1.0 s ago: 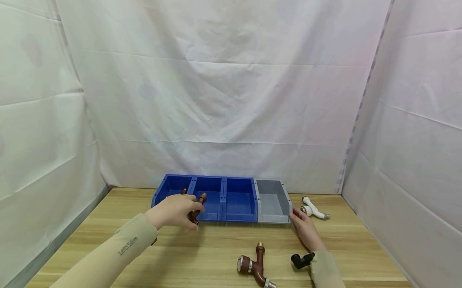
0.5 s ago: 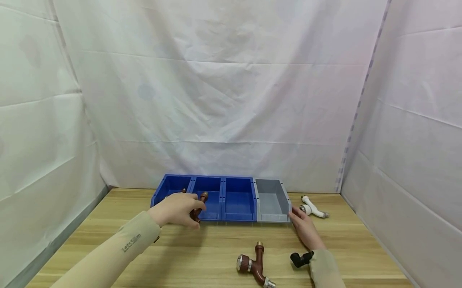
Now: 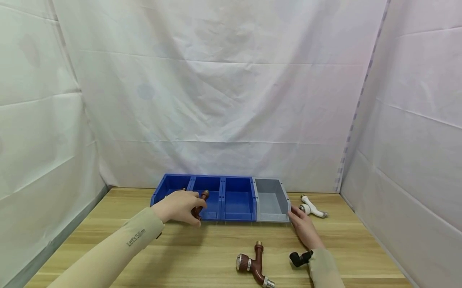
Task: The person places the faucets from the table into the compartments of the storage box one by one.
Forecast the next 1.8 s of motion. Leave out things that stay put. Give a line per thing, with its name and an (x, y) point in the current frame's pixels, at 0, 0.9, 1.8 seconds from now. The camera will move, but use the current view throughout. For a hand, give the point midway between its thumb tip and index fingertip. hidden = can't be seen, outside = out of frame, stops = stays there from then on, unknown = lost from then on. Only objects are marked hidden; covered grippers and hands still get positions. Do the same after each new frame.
brown faucet: (199, 207) (202, 205) (206, 200)
left hand: (203, 220) (206, 216) (211, 212)

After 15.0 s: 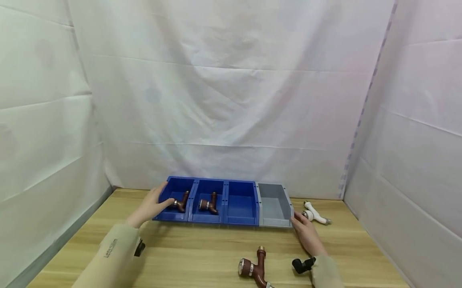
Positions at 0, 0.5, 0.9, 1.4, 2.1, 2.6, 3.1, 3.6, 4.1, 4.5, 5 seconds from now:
left hand: (169, 192) (158, 200) (155, 202) (154, 205) stops
right hand: (292, 215) (293, 216) (292, 216) (293, 216) (294, 211) (291, 205) (272, 212) (256, 232) (249, 250) (250, 262) (252, 263)

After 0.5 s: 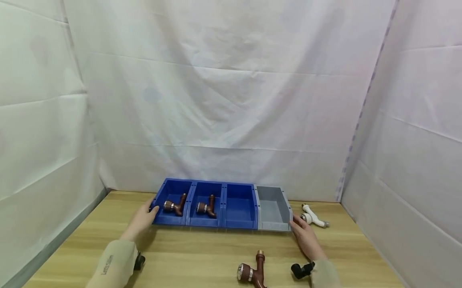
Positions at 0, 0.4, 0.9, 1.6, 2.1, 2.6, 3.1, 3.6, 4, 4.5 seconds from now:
right hand: (292, 219) (291, 219) (291, 219) (293, 214) (291, 208) (272, 216) (256, 236) (248, 255) (249, 267) (251, 268)

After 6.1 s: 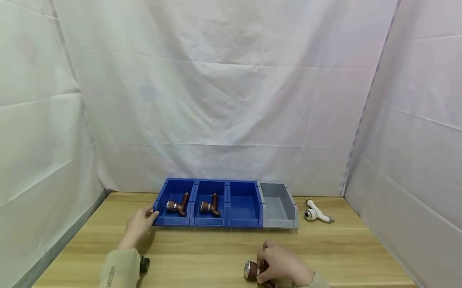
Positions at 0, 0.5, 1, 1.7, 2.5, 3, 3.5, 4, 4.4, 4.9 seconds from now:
brown faucet: (263, 273) (263, 273) (263, 273) (263, 270) (263, 267) stops
right hand: (260, 280) (260, 280) (260, 280) (259, 277) (260, 273) (259, 272) stops

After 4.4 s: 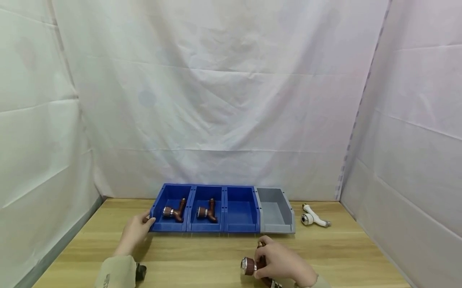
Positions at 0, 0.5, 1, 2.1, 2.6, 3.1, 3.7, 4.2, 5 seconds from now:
brown faucet: (260, 268) (259, 269) (260, 267) (259, 265) (259, 264) (259, 262) (259, 261) stops
right hand: (255, 275) (254, 276) (255, 274) (254, 272) (254, 271) (253, 268) (254, 268) (253, 267) (254, 264)

